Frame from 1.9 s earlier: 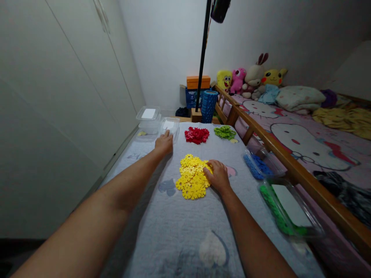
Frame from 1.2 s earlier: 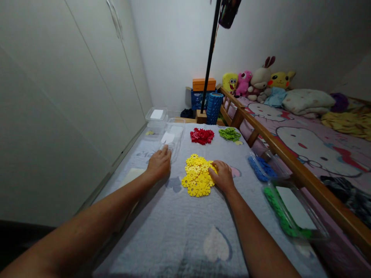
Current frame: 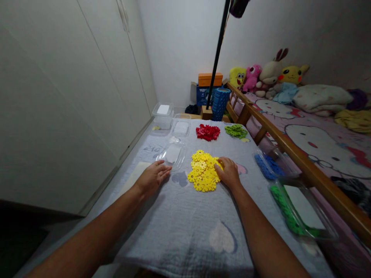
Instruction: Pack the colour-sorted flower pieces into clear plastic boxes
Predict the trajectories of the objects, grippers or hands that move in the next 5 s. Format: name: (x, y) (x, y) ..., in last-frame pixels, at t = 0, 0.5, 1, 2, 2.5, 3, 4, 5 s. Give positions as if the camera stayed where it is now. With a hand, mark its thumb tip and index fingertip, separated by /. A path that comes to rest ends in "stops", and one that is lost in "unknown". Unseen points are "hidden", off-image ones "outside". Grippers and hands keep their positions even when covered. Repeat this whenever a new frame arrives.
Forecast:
clear plastic lid with white label: (172, 154) (168, 149) stops
clear plastic box: (181, 127) (181, 127) (181, 127) (181, 127) (182, 124) (183, 129) (187, 160) hidden
pile of yellow flower pieces: (204, 171) (204, 171) (204, 171) (213, 181) stops
left hand: (168, 167)/(165, 161) (163, 158)/(161, 154) (186, 163)/(186, 157) (216, 161)/(216, 153) (183, 138)/(184, 133) (185, 141)/(188, 135) (187, 190)/(193, 179) unknown
right hand: (216, 165)/(216, 162) (216, 165)/(216, 162) (217, 165)/(216, 162) (222, 160)/(218, 159) (221, 160)/(217, 161) (221, 160)/(217, 161) (218, 164)/(217, 161) (223, 168)/(223, 167)

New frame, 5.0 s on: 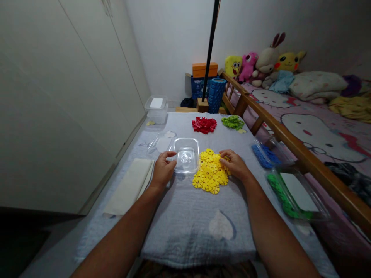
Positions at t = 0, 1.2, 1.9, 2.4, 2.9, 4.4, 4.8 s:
yellow flower piece: (219, 158) (188, 174) (187, 176) (187, 176) (187, 176) hidden hidden
yellow flower piece: hidden hidden hidden (217, 163) (196, 160) (186, 168) (186, 168)
yellow flower piece: hidden hidden hidden hidden hidden (218, 162) (197, 161)
right hand: (220, 160)/(221, 159) (193, 169)/(190, 170) (218, 163)/(217, 159) (217, 168)/(216, 163) (203, 160)/(203, 163) (219, 163)/(218, 161) (203, 162)/(204, 164)

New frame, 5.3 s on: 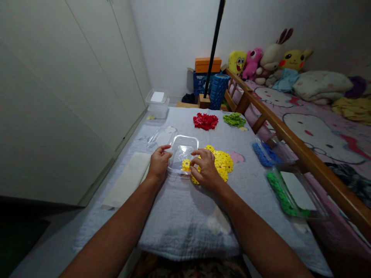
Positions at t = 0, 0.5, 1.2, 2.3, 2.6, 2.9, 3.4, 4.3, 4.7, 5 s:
yellow flower piece: hidden hidden (228, 163) (188, 164) (188, 164) (188, 162) (188, 162) (188, 162) hidden hidden
yellow flower piece: hidden hidden hidden hidden hidden hidden (220, 160) (207, 149) (186, 163) (186, 161)
right hand: (191, 167)/(190, 168) (229, 161)/(228, 157) (230, 167)/(229, 162) (191, 166)/(187, 166) (190, 167)/(187, 168) (213, 156)/(210, 154) (220, 164)/(217, 161) (210, 153)/(208, 154) (190, 165)/(188, 166) (195, 164)/(193, 163)

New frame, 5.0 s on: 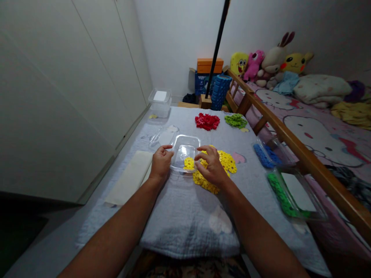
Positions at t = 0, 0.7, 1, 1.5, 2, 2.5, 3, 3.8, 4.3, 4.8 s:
pile of yellow flower pieces: (214, 170) (217, 162) (218, 159) (220, 159) (218, 162) stops
yellow flower piece: hidden hidden hidden (205, 160) (201, 152) (186, 162) (182, 164) stops
yellow flower piece: hidden hidden hidden hidden hidden hidden hidden (203, 152) (192, 154) (190, 159)
right hand: (198, 163)/(195, 162) (197, 185)/(193, 178) (203, 172)/(199, 168) (206, 164)/(203, 165) (205, 154)/(202, 156) (189, 162)/(186, 163) (213, 150)/(211, 147) (204, 153)/(203, 154) (197, 153)/(194, 155) (196, 156)/(193, 155)

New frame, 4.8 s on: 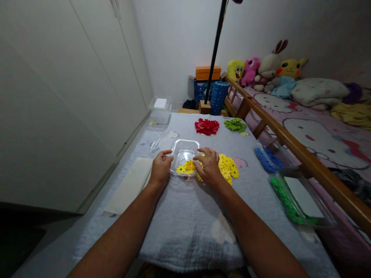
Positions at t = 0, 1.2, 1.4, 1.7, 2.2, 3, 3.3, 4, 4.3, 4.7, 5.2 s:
yellow flower piece: hidden (203, 154) (192, 162) (190, 165) (190, 165) hidden hidden hidden hidden hidden hidden
yellow flower piece: hidden hidden hidden hidden hidden (211, 155) (191, 162) (191, 164) hidden hidden hidden
yellow flower piece: hidden hidden hidden hidden hidden hidden hidden hidden hidden (207, 158) (190, 164)
right hand: (196, 161)/(193, 160) (207, 153)/(203, 154) (197, 160)/(194, 161) (193, 163)/(190, 165) (213, 155)/(212, 148) (213, 153)/(208, 155) (195, 161)/(193, 159) (206, 156)/(201, 154) (209, 161)/(207, 159) (209, 156)/(207, 157) (193, 161)/(190, 163)

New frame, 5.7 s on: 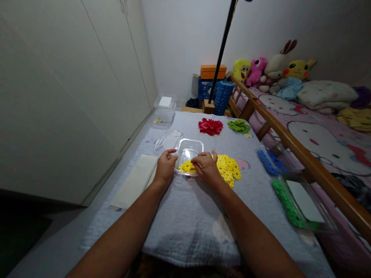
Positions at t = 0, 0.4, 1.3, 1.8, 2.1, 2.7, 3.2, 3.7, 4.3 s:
yellow flower piece: hidden hidden (212, 157) (208, 154) (195, 163) (194, 164) hidden hidden hidden
right hand: (194, 163)/(190, 164) (215, 157)/(213, 154) (214, 157)/(213, 155) (212, 153)/(211, 155) (199, 163)/(197, 164) (209, 159)/(206, 157) (202, 166)/(195, 165) (208, 162)/(205, 160) (212, 156)/(211, 157)

